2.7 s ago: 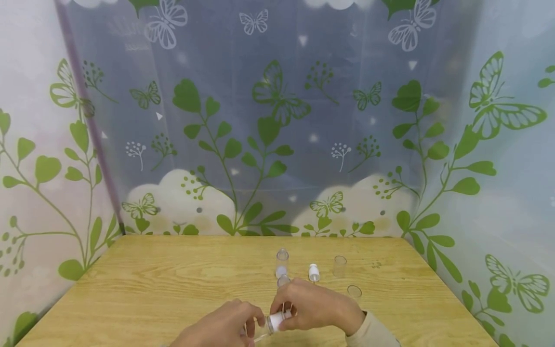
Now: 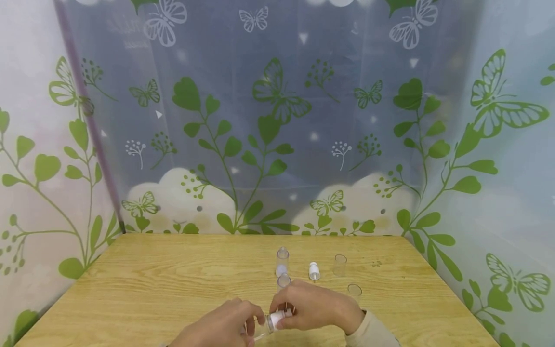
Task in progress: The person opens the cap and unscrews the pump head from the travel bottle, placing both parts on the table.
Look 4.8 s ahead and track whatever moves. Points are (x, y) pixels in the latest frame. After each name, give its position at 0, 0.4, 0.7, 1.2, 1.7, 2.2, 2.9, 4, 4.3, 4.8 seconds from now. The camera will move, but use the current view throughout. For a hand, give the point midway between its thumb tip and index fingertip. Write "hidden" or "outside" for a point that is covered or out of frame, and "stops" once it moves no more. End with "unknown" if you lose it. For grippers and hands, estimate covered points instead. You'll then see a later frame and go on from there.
white pump head: (279, 318) (280, 317) (280, 316) (285, 311) (290, 310) (292, 309) (305, 312) (328, 318) (329, 323) (333, 325)
right hand: (274, 314) (275, 316) (276, 315) (279, 311) (285, 310) (288, 308) (300, 312) (322, 318) stops

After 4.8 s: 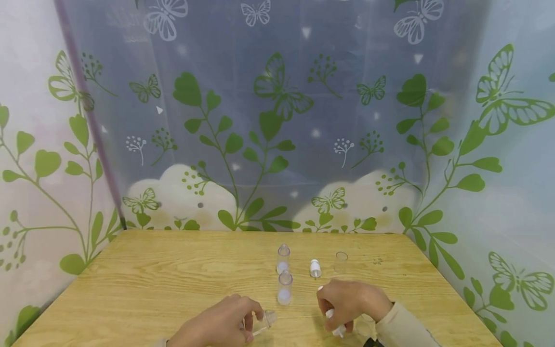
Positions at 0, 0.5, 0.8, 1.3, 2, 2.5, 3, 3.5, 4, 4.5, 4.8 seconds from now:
clear plastic travel bottle: (258, 324) (258, 324) (258, 324) (258, 324) (257, 324) (257, 324) (257, 324) (257, 323) (258, 324) (267, 327) (271, 314)
white pump head: (335, 323) (333, 324) (333, 326) (336, 330) (335, 332) stops
left hand: (259, 323) (258, 324) (258, 324) (258, 323) (258, 323) (257, 324) (257, 323) (258, 324) (257, 323) (269, 325) (276, 315)

